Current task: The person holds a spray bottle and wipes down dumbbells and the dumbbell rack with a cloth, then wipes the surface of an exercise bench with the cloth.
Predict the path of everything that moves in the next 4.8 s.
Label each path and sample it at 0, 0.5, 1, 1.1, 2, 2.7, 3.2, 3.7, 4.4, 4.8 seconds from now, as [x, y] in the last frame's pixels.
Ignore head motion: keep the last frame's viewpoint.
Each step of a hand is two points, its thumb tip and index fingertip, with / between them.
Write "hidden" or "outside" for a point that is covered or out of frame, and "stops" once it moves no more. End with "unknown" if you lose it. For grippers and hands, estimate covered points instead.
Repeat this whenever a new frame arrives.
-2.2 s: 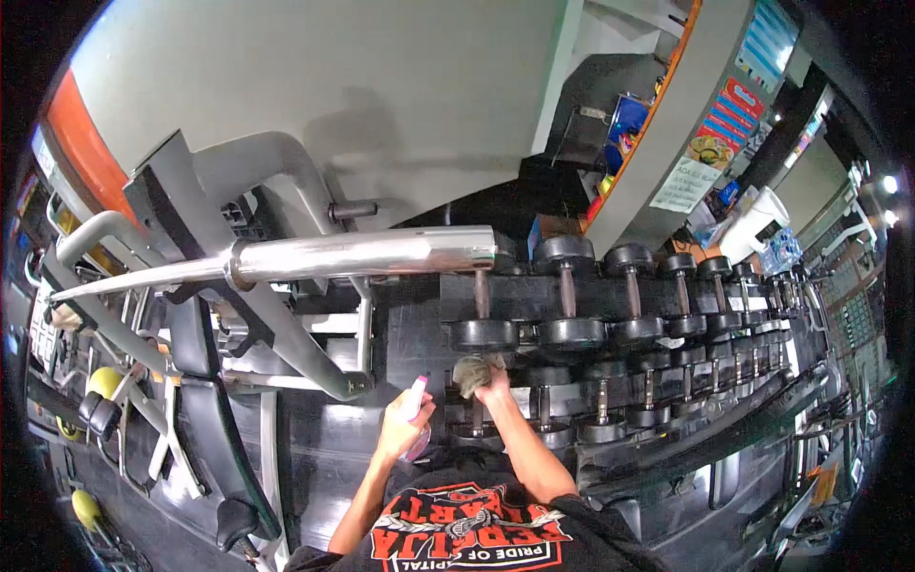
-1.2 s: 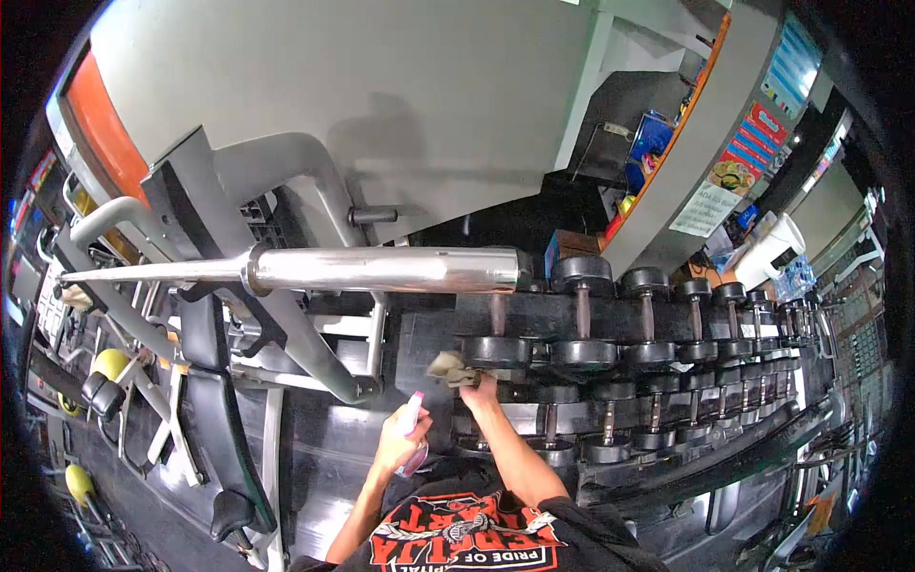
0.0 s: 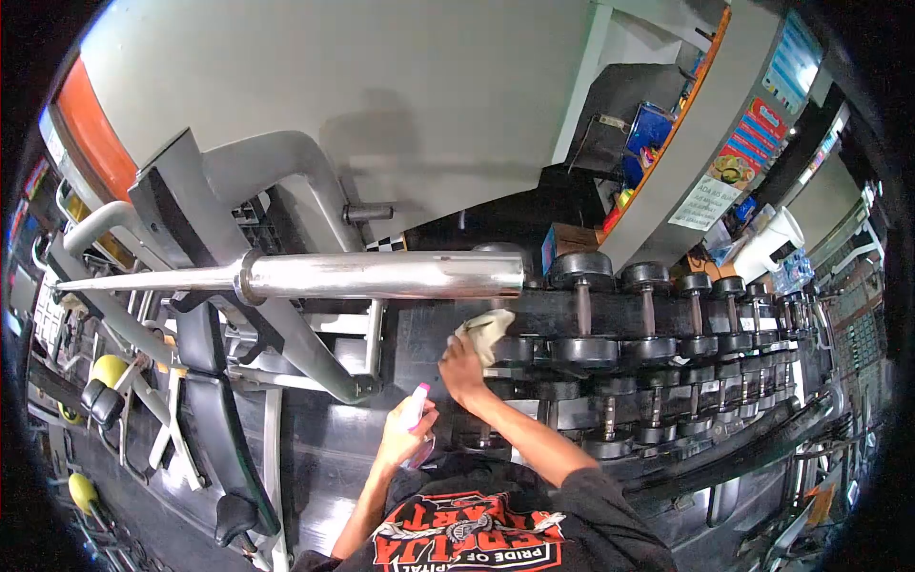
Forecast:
spray bottle with pink nozzle: [415, 415] [416, 416] [430, 410] [435, 409] [437, 405] [427, 412] [436, 410] [432, 410] [421, 413] [433, 410]
beige cleaning cloth: [486, 333] [473, 337] [539, 360] [511, 395] [513, 333] [509, 319] [500, 324] [495, 318] [472, 327] [523, 325]
left hand: [435, 414]/[431, 408] [435, 413]/[431, 405] [449, 410]/[445, 403] [455, 410]/[452, 404] [457, 405]/[454, 398] [446, 412]/[443, 405] [456, 409]/[453, 402] [449, 409]/[446, 403] [439, 413]/[434, 406] [452, 410]/[448, 404]
right hand: [446, 366]/[439, 357] [453, 376]/[448, 371] [539, 376]/[535, 361] [517, 393]/[513, 383] [511, 348]/[512, 329] [513, 312]/[500, 313] [506, 330]/[497, 319] [501, 298]/[495, 293] [477, 326]/[472, 323] [531, 330]/[528, 322]

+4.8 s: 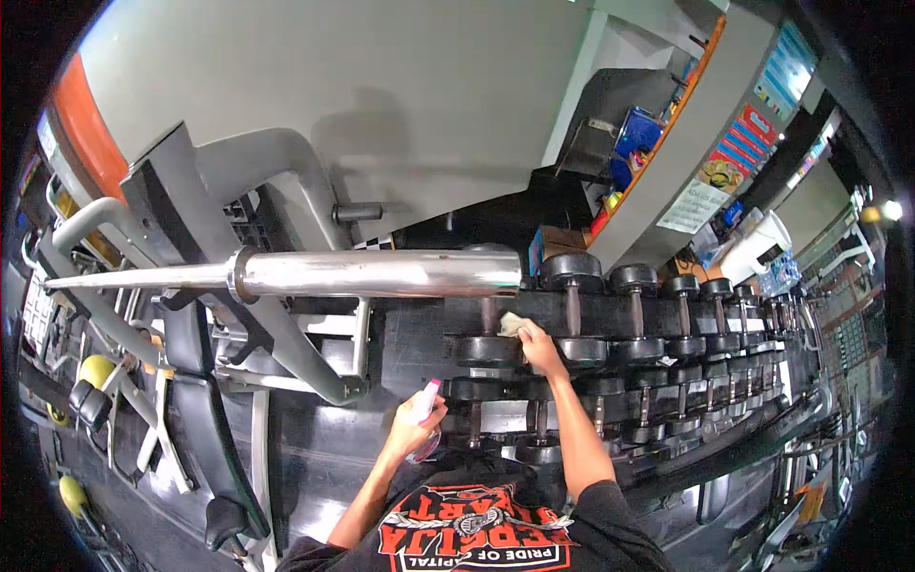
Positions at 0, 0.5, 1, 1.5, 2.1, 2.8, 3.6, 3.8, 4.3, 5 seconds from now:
spray bottle with pink nozzle: [425, 410] [430, 407] [424, 426] [407, 458] [392, 497] [427, 498] [462, 416] [452, 433] [444, 471] [442, 474]
beige cleaning cloth: [513, 326] [511, 343] [527, 357] [503, 438] [507, 530] [513, 501] [542, 420] [486, 385] [446, 381] [498, 369]
left hand: [444, 410]/[440, 404] [449, 407]/[447, 401] [444, 429]/[442, 421] [425, 461]/[424, 454] [410, 496]/[408, 495] [444, 494]/[440, 494] [469, 417]/[465, 417] [461, 433]/[460, 432] [457, 468]/[455, 466] [454, 472]/[453, 469]
right hand: [521, 331]/[518, 322] [507, 379]/[500, 362] [527, 370]/[533, 358] [523, 441]/[529, 428] [526, 536]/[535, 521] [538, 503]/[540, 492] [553, 422]/[560, 413] [481, 400]/[477, 389] [437, 390]/[430, 388] [503, 379]/[506, 370]

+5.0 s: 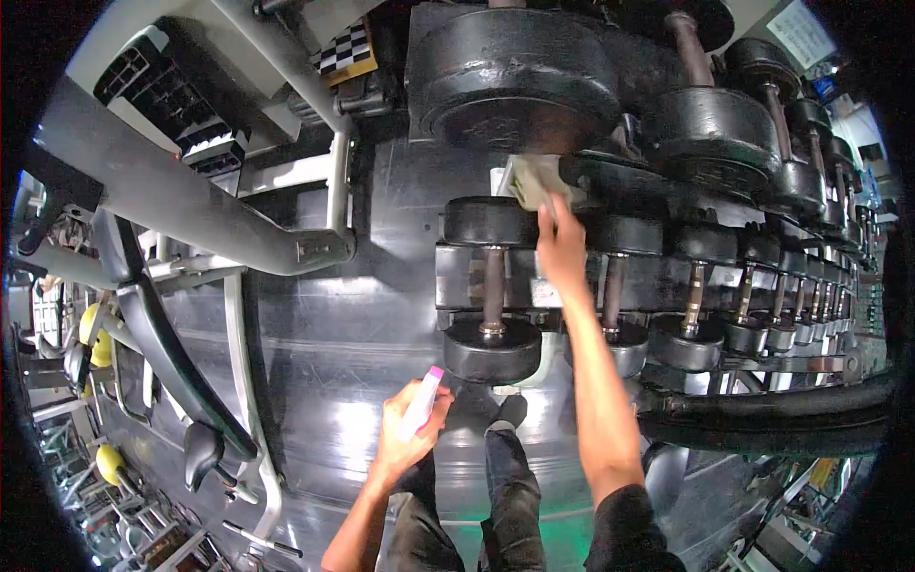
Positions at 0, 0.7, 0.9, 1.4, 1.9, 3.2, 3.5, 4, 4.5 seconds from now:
spray bottle with pink nozzle: [420, 405] [424, 410] [423, 417] [418, 424] [384, 446] [387, 458] [384, 455] [405, 454] [438, 452]
beige cleaning cloth: [536, 186] [481, 186] [489, 181] [459, 195] [544, 301] [493, 282] [528, 262] [428, 302] [482, 284]
left hand: [444, 400]/[444, 393] [445, 406]/[443, 399] [445, 415]/[445, 407] [439, 423]/[439, 415] [411, 446]/[409, 439] [415, 455]/[413, 449] [411, 456]/[409, 447] [434, 451]/[430, 443] [463, 449]/[459, 441]
right hand: [548, 204]/[552, 189] [481, 192]/[481, 181] [499, 169]/[498, 164] [446, 234]/[437, 231] [557, 294]/[557, 284] [539, 261]/[527, 243] [537, 265]/[550, 247] [478, 298]/[477, 279] [491, 321]/[471, 300]

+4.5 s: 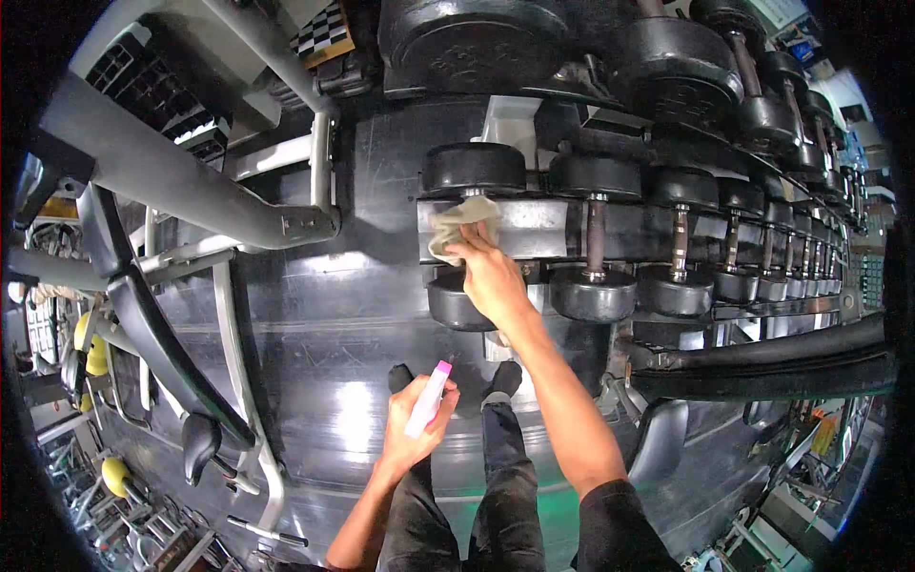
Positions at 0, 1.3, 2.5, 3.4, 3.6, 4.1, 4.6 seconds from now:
spray bottle with pink nozzle: [427, 400] [416, 415] [408, 397] [391, 402] [385, 411] [402, 415] [408, 413]
beige cleaning cloth: [462, 229] [497, 253] [533, 274] [462, 293] [452, 268] [452, 299] [526, 294]
left hand: [453, 396]/[449, 388] [436, 413]/[437, 404] [429, 398]/[427, 390] [416, 396]/[413, 394] [409, 404]/[406, 402] [427, 408]/[424, 404] [433, 406]/[429, 400]
right hand: [474, 265]/[452, 245] [506, 272]/[501, 266] [558, 272]/[549, 256] [434, 333]/[420, 312] [422, 319]/[418, 297] [463, 349]/[448, 334] [526, 305]/[530, 287]

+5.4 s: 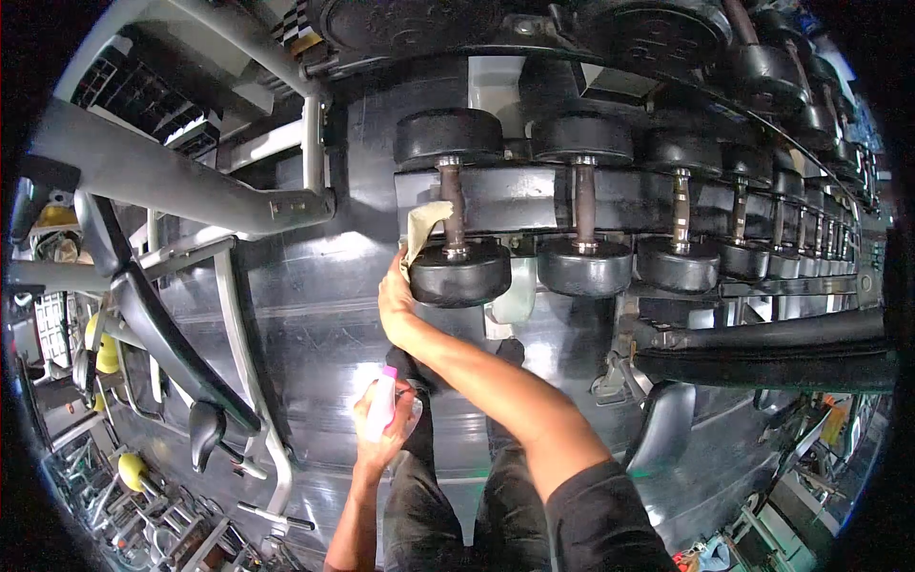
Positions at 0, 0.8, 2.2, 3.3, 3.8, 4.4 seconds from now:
spray bottle with pink nozzle: [383, 405] [389, 403] [385, 434] outside hidden hidden
beige cleaning cloth: [422, 229] [468, 313] [441, 319] [645, 528] [709, 474] [796, 292]
left hand: [408, 394]/[405, 389] [412, 394]/[409, 389] [412, 429]/[411, 427] outside unknown
right hand: [404, 300]/[402, 281] [497, 288]/[486, 281] [451, 301]/[447, 290] [670, 540]/[684, 486] [724, 493]/[693, 484] [845, 305]/[810, 230]

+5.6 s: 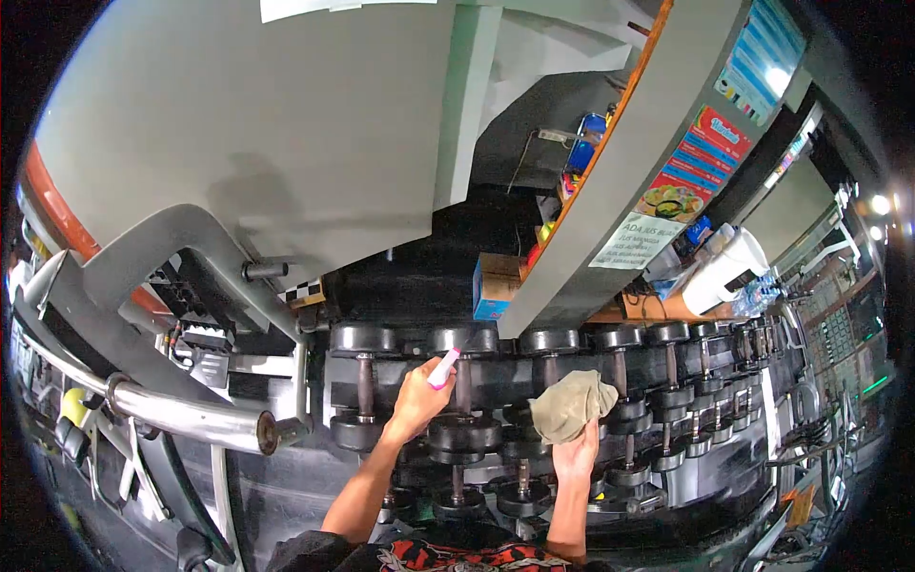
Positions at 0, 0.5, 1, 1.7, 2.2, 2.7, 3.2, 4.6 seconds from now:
spray bottle with pink nozzle: [442, 372] [438, 375] [422, 426] [408, 441] [418, 435] [419, 430] [425, 424] [394, 452]
beige cleaning cloth: [570, 405] [533, 349] [432, 321] [498, 332] [482, 319] [475, 322] [449, 322] [497, 387]
left hand: [452, 378]/[449, 373] [451, 381]/[448, 376] [442, 421]/[439, 416] [431, 436]/[432, 432] [440, 432]/[441, 427] [442, 428]/[441, 424] [447, 422]/[447, 418] [419, 454]/[418, 447]
right hand: [596, 415]/[587, 393] [534, 350]/[544, 335] [412, 361]/[415, 358] [498, 347]/[502, 330] [489, 330]/[492, 316] [473, 325]/[470, 323] [459, 324]/[452, 319] [499, 380]/[499, 369]

